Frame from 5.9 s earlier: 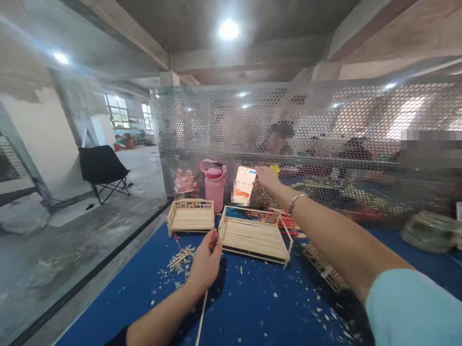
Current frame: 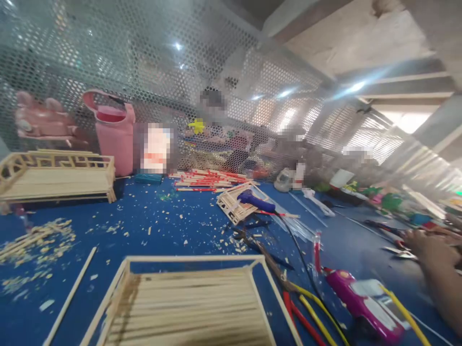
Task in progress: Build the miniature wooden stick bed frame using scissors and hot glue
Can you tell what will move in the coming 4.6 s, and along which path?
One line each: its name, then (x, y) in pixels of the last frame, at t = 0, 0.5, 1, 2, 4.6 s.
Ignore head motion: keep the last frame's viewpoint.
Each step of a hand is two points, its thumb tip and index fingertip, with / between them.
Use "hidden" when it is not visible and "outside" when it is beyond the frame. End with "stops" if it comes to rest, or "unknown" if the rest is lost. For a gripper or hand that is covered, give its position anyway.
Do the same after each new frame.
large wooden stick bed frame: (189, 308) (189, 308) (189, 285) (164, 244) (167, 237)

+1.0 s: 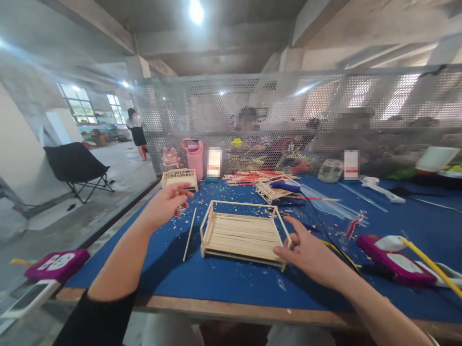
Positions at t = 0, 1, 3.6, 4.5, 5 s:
large wooden stick bed frame: (242, 235) (225, 213) (226, 203) (231, 200) (232, 199)
chopsticks in red wrapper: (321, 199) (321, 199) (321, 199) (321, 199) (307, 196)
left hand: (188, 202)/(191, 189) (204, 221)/(200, 220) (219, 216)/(219, 213) (223, 203)/(222, 207) (219, 203)/(220, 199)
right hand: (274, 248)/(280, 218) (252, 198)/(251, 182) unknown

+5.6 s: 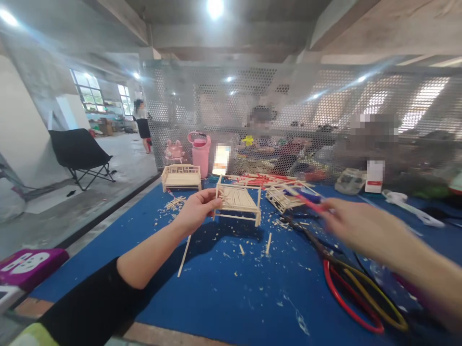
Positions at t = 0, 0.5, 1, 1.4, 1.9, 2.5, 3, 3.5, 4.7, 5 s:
chopsticks in red wrapper: (306, 201) (266, 206) (273, 209) (273, 209) (273, 209) (273, 209) (273, 209) (273, 209) (267, 209) (268, 224)
short wooden stick piece: (269, 244) (269, 244) (267, 236) (252, 241) (251, 241) (252, 242) (251, 236) (270, 238) (262, 261) (262, 261)
left hand: (225, 201)/(226, 195) (225, 214)/(224, 212) (215, 206)/(212, 200) (257, 244)/(248, 248) (247, 242)/(236, 253) (247, 243)/(237, 258) (251, 238)/(247, 249) (227, 257)/(231, 243) (226, 223)/(223, 216) (224, 221)/(223, 218)
right hand: (327, 214)/(325, 218) (279, 235)/(274, 233) (269, 239)/(271, 245) (259, 241)/(256, 248) (255, 243)/(257, 251) (256, 242)/(259, 255) (256, 238)/(259, 251) (267, 243)/(270, 247) (274, 221)/(278, 229) (298, 257)/(303, 264)

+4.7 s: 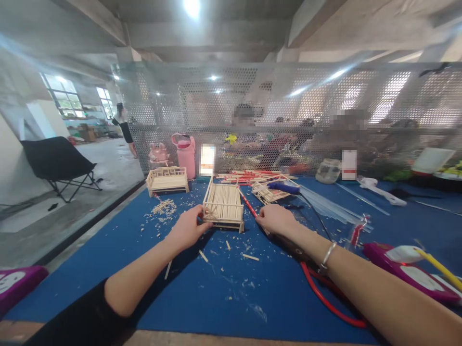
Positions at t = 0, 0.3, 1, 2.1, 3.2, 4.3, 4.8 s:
small wooden stick bed with lattice rails: (167, 181) (167, 181) (167, 181) (167, 181) (167, 181) (167, 180) (175, 187)
chopsticks in red wrapper: (249, 206) (248, 220) stops
left hand: (212, 224)/(209, 217) (210, 221)/(209, 219) (209, 221)/(207, 219) (204, 224)/(205, 213) (214, 210)/(208, 195) (150, 177)/(148, 177) (157, 178)/(159, 180)
right hand: (259, 217)/(263, 224) (279, 248)/(285, 254) (301, 228)/(294, 232) (249, 260)/(252, 262) (224, 236)/(222, 243) (220, 241)/(213, 241) (220, 243)/(214, 243)

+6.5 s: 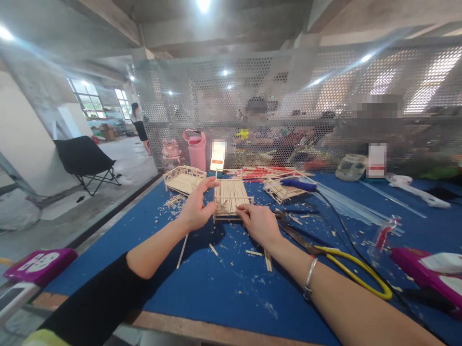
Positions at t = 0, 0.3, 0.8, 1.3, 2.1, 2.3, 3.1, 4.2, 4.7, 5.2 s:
left hand: (211, 204)/(216, 179) (207, 201)/(212, 179) (212, 200)/(217, 186) (232, 210)/(236, 206) (226, 203)/(232, 199) (217, 193)/(222, 184) (238, 210)/(240, 216) (246, 207)/(247, 206) (210, 192)/(209, 206) (222, 208)/(221, 209)
right hand: (238, 211)/(235, 212) (239, 210)/(235, 213) (238, 211)/(235, 216) (237, 208)/(231, 215) (236, 211)/(234, 216) (234, 212)/(234, 217) (261, 207)/(255, 204) (247, 212)/(247, 213) stops

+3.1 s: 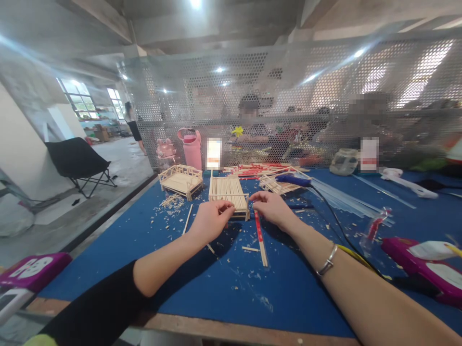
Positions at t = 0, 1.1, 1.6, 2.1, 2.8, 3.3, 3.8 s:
left hand: (234, 208)/(236, 214) (242, 205)/(243, 203) (205, 190)/(205, 204) (218, 206)/(217, 208) (214, 213)/(213, 210) (221, 221)/(212, 224) (213, 245)/(215, 250)
right hand: (256, 204)/(251, 201) (243, 209)/(243, 211) (243, 209)/(244, 210) (242, 211)/(243, 210) stops

